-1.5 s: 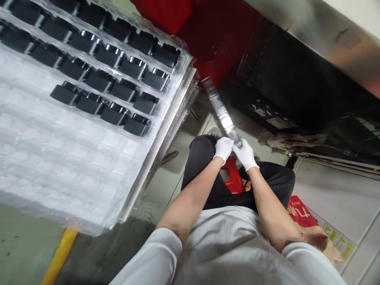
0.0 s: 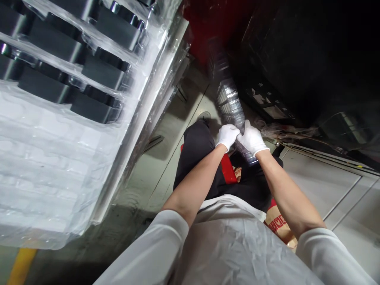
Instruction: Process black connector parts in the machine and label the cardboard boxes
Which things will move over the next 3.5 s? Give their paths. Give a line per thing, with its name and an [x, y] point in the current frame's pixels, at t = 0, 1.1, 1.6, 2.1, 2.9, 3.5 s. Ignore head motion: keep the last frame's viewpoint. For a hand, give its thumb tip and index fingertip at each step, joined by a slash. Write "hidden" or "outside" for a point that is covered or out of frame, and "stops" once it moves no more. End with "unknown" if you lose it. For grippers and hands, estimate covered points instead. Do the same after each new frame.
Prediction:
clear plastic tray: [232, 111] [223, 115] [219, 115] [215, 123] [213, 119] [212, 120]
clear plastic tray: [235, 111] hidden [231, 111] [237, 115] [238, 94] [242, 87]
left hand: [237, 132]/[239, 133] [226, 132]/[225, 136] [228, 129]/[224, 131] [223, 131]/[219, 135] [227, 134]/[225, 140] [221, 133]/[216, 140]

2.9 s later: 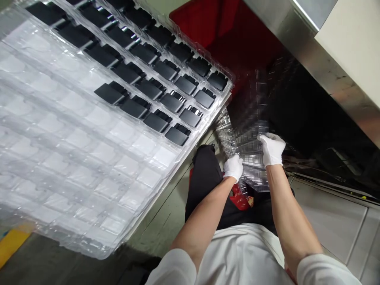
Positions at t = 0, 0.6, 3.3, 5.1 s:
clear plastic tray: [230, 146] [230, 148] [304, 173] hidden
left hand: [241, 160]/[240, 164] [237, 158]/[234, 164] [306, 226]/[293, 246] [294, 147]/[284, 141]

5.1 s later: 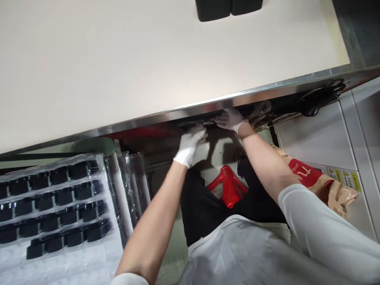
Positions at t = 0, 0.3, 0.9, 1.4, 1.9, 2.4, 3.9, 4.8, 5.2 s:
left hand: [204, 131]/[202, 128] [231, 188]/[230, 184] [231, 202]/[229, 203] unknown
right hand: [224, 106]/[221, 112] [230, 172]/[232, 173] [262, 187]/[258, 182] [266, 179]/[258, 177] unknown

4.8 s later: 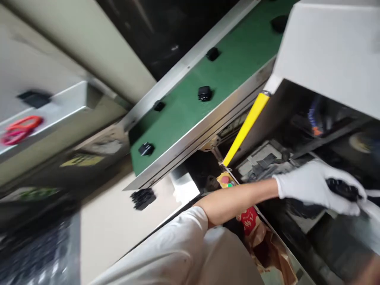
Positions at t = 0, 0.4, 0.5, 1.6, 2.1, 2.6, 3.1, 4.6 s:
black connector part: [343, 189] [186, 225] [151, 230] [98, 238] stops
black connector part: [257, 205] [220, 204] [211, 203] [106, 231] stops
black connector part: hidden hidden hidden [142, 212] [132, 240] [327, 165] [332, 166] hidden
black connector part: hidden hidden hidden [149, 212] [173, 229] [251, 222] outside hidden
left hand: [356, 215]/[359, 203] [192, 233]/[193, 224] [158, 235]/[159, 230] [142, 215]/[144, 211] [133, 235]/[138, 231] [344, 184]/[331, 176] [360, 189]/[337, 175] [291, 173]/[289, 174]

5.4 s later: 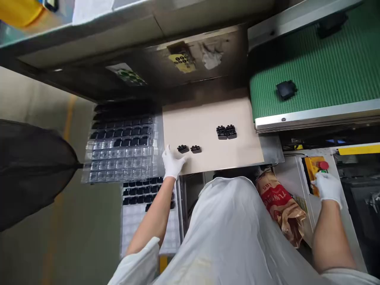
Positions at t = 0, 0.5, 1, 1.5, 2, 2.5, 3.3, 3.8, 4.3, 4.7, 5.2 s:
black connector part: [183, 148] [180, 156] [188, 165] [192, 178] [198, 202] [199, 214] hidden hidden [107, 143] stops
black connector part: [195, 149] [195, 149] [195, 149] [195, 149] [195, 149] [195, 149] [195, 149] [195, 149] [199, 148] [202, 179] [215, 208]
black air blow gun: hidden hidden hidden [238, 195] [245, 200] [247, 198] [226, 180] [224, 187] [230, 196] [244, 196] [263, 208]
left hand: [186, 157]/[170, 147] [184, 158]/[176, 158] [188, 166]/[191, 162] [191, 183]/[192, 176] [200, 204]/[199, 201] [199, 220]/[204, 212] unknown

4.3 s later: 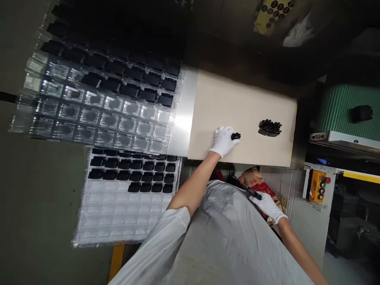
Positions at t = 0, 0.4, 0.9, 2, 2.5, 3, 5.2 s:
black connector part: [236, 136] [233, 171] [253, 207] [113, 198] [118, 195] [123, 192] hidden
black air blow gun: [252, 192] [270, 196] [282, 209] [247, 186] [243, 186] [289, 188] hidden
black connector part: [362, 113] [362, 113] [362, 113] [362, 113] [362, 113] [362, 113] [370, 137]
left hand: [239, 141]/[236, 135] [231, 173]/[231, 171] [256, 208]/[247, 209] [118, 186]/[117, 187] unknown
right hand: [249, 196]/[252, 200] [269, 200]/[272, 204] [284, 215]/[284, 218] [244, 192]/[246, 188] [239, 189]/[242, 188] [292, 184]/[293, 186] unknown

